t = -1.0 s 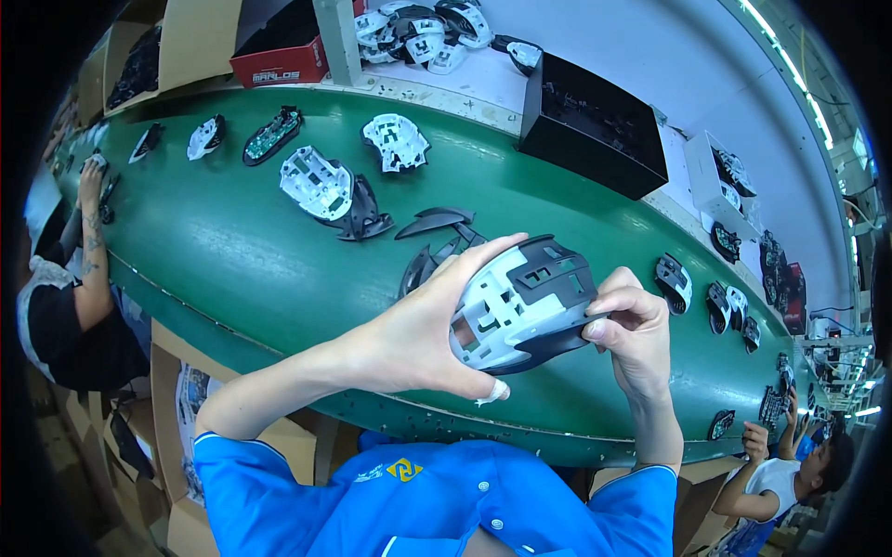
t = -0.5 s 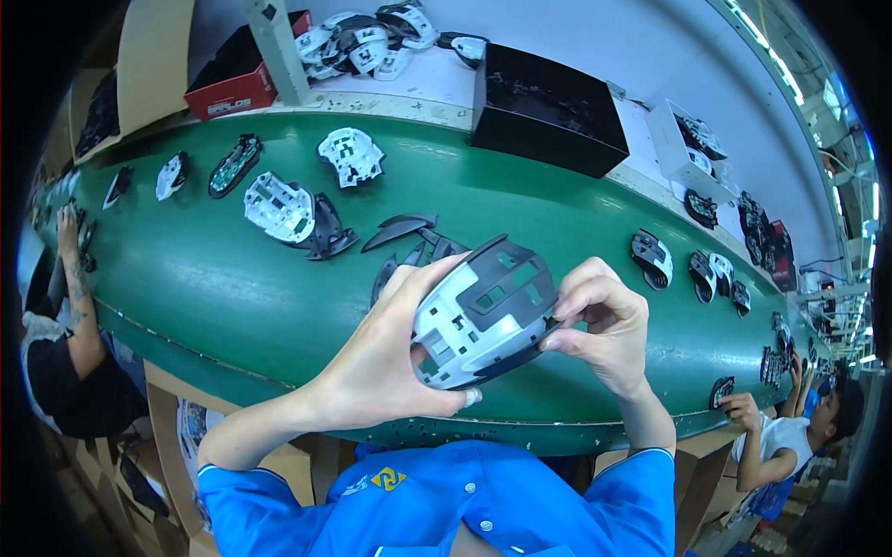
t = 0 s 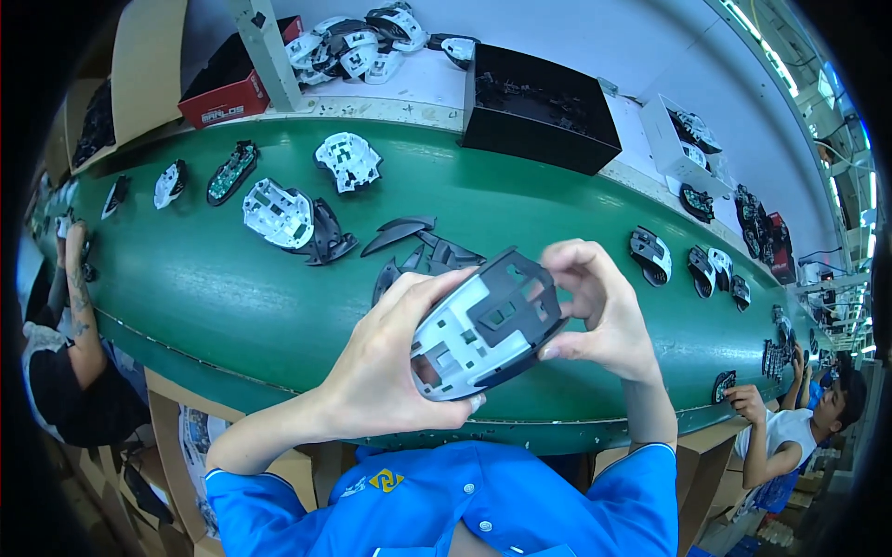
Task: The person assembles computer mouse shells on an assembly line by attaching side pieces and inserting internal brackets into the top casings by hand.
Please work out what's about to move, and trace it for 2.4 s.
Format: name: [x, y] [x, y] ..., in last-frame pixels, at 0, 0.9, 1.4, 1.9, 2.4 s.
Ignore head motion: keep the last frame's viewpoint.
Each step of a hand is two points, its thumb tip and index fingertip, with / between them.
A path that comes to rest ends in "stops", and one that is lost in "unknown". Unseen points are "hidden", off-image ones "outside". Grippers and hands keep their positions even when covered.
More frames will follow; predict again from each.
white and black mouse top shell: [485, 327] [471, 327] [342, 266] [362, 259] [421, 346]
small black internal bracket: hidden hidden hidden [533, 79] [417, 342]
left hand: [465, 397]/[467, 266] [466, 374]/[457, 298] [286, 245]/[371, 263] [314, 230]/[386, 238] [391, 305]/[459, 344]
right hand: [532, 356]/[537, 264] [487, 375]/[476, 286] [498, 101]/[507, 102] [538, 85]/[539, 86] [471, 348]/[448, 331]

